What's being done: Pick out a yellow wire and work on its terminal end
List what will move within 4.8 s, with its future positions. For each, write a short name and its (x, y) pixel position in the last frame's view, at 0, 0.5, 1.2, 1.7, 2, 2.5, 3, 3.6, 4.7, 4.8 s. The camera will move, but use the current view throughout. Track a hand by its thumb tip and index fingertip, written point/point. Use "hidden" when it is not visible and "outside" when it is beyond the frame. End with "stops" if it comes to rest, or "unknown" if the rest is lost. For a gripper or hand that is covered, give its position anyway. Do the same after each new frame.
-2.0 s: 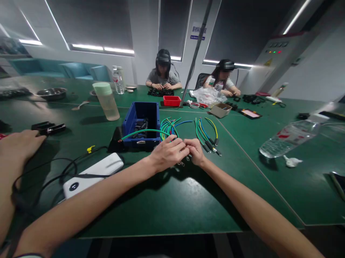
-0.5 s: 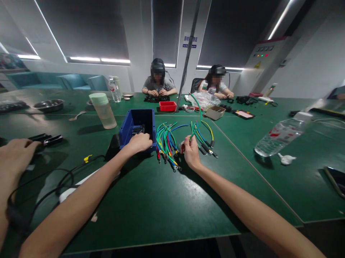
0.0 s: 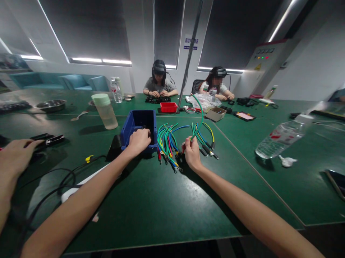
yellow-green wire with ring terminal: (202, 119) (207, 121) (204, 123) (208, 126) (207, 128) (206, 130) stops
small black insulating sleeve: hidden (157, 126) (171, 151) (168, 149) (167, 149) (167, 149) (167, 149) (169, 147) stops
left hand: (149, 138)/(149, 136) (160, 129)/(161, 126) (176, 151)/(176, 150) (172, 149)/(173, 149) (170, 147)/(171, 149) (171, 147)/(171, 148) (171, 147)/(172, 148) (173, 150)/(173, 147) (170, 152)/(173, 146) (170, 152)/(173, 146)
right hand: (187, 139)/(187, 141) (188, 139)/(186, 142) (186, 140)/(185, 142) (183, 142)/(184, 143) (181, 143)/(183, 144) (180, 143)/(182, 145) (178, 144)/(180, 146) stops

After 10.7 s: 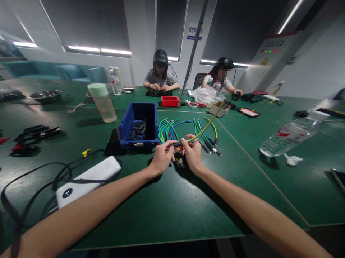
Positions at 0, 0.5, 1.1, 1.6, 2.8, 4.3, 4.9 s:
yellow-green wire with ring terminal: (208, 125) (195, 119) (194, 111) (226, 117) (237, 119) (217, 123) (207, 122)
small black insulating sleeve: (177, 144) (180, 142) (190, 143) (207, 142) hidden hidden hidden
left hand: (175, 147)/(178, 142) (174, 147)/(177, 142) (174, 153)/(180, 154) (174, 154)/(181, 155) (174, 154)/(179, 157) (180, 168)/(182, 171) (181, 168)/(182, 171)
right hand: (182, 139)/(187, 137) (186, 135)/(189, 132) (194, 136)/(197, 130) (210, 133)/(210, 136) (215, 134)/(216, 133) (205, 140)/(207, 139) (206, 137)/(208, 135)

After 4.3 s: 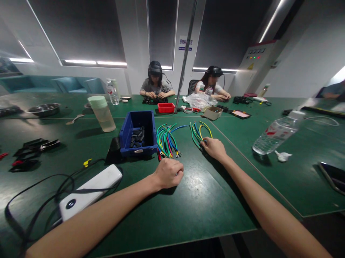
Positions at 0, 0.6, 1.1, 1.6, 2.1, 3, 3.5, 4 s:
yellow-green wire with ring terminal: (207, 127) (198, 126) stops
right hand: (202, 143)/(203, 141) (203, 140)/(204, 138) (181, 150)/(182, 146) (179, 149)/(180, 149) (179, 152)/(180, 150) (181, 148)/(180, 151) (180, 150)/(177, 148) (180, 152)/(177, 150)

